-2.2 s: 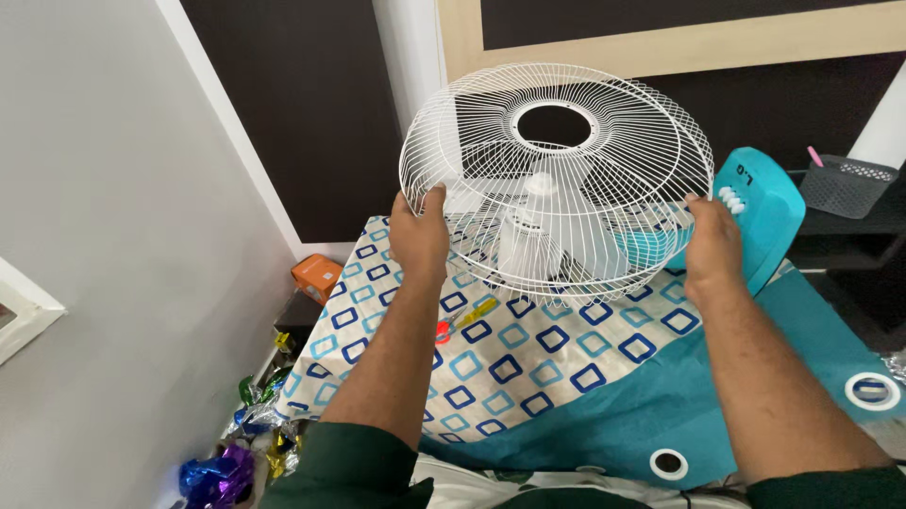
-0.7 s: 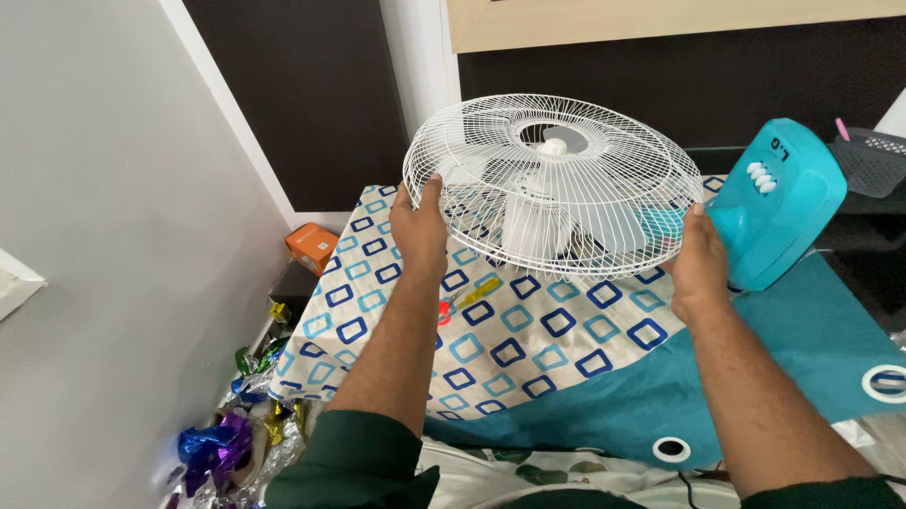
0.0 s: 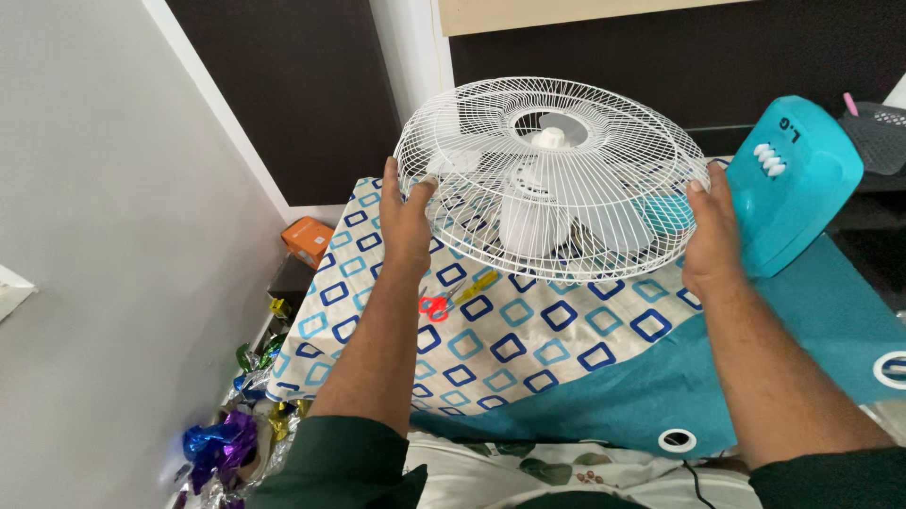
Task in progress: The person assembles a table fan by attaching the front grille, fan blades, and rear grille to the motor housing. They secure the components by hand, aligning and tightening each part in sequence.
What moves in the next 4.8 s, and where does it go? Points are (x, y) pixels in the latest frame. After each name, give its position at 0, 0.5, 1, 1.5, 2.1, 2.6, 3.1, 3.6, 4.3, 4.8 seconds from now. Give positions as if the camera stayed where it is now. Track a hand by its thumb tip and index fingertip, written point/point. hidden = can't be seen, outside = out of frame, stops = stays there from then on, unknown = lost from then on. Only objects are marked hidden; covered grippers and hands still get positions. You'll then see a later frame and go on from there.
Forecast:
left hand: (431, 181)/(396, 160) (435, 172)/(400, 148) (435, 178)/(397, 155) (428, 176)/(395, 155) (426, 176)/(395, 157) (427, 177)/(394, 155) (428, 177)/(392, 155) (422, 179)/(391, 161) (405, 183)/(381, 167) (458, 302)/(447, 290)
right hand: (696, 186)/(706, 164) (701, 179)/(709, 160) (692, 185)/(706, 164) (697, 186)/(715, 168) (704, 188)/(712, 174) (711, 182)/(700, 163) (711, 173)/(698, 162) (715, 183)/(703, 168) (741, 201)/(716, 188) (597, 298)/(600, 290)

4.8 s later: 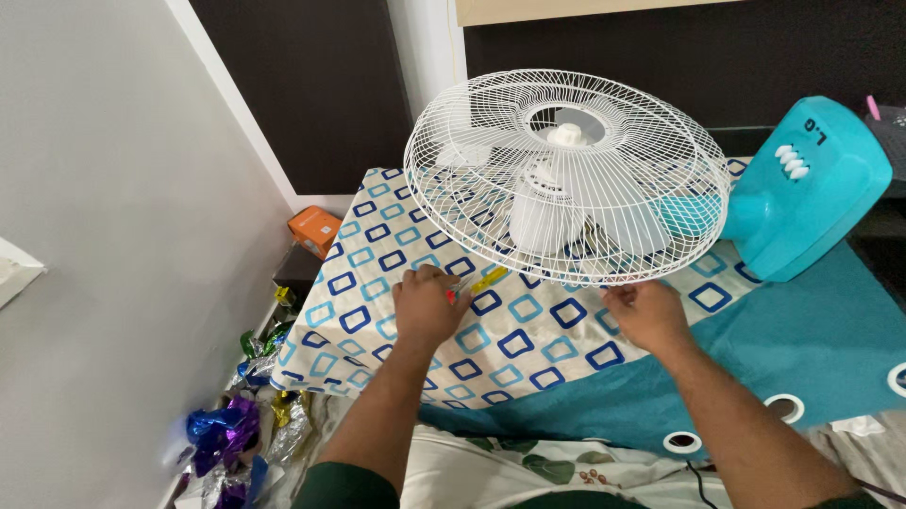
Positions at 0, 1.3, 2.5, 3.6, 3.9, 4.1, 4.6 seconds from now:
red-handled scissors: (452, 296) (440, 305) (446, 309) (337, 293) stops
small grey scissors: hidden (417, 308) hidden (409, 314) (374, 301) (375, 292) (375, 292)
yellow screwdriver: (487, 281) (730, 300) (729, 316) stops
left hand: (467, 297)/(456, 285) (519, 326)/(517, 313) (455, 328)/(444, 293) (422, 326)/(420, 315) (386, 313)/(380, 304) (406, 311)/(398, 304) (576, 347)/(575, 325)
right hand: (606, 300)/(609, 292) (713, 334)/(724, 310) (454, 366)/(450, 325) (439, 365)/(443, 328) (441, 366)/(445, 336) (454, 338)/(460, 323) (616, 322)/(643, 295)

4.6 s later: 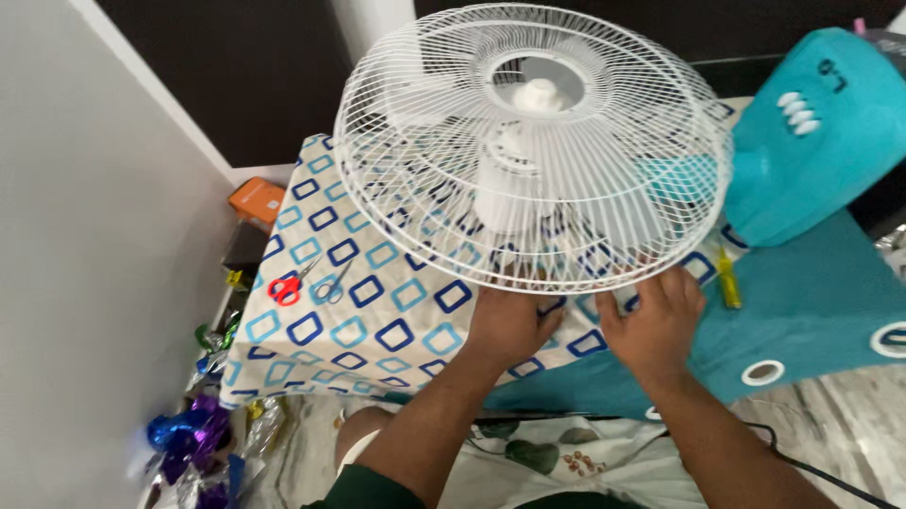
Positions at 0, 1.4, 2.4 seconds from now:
yellow screwdriver: (728, 279) (481, 292) (357, 296)
left hand: (559, 318)/(557, 295) (476, 281)/(484, 280) (451, 315)/(432, 280)
right hand: (601, 287)/(630, 257) (489, 311)/(498, 288) (588, 395)/(577, 364)

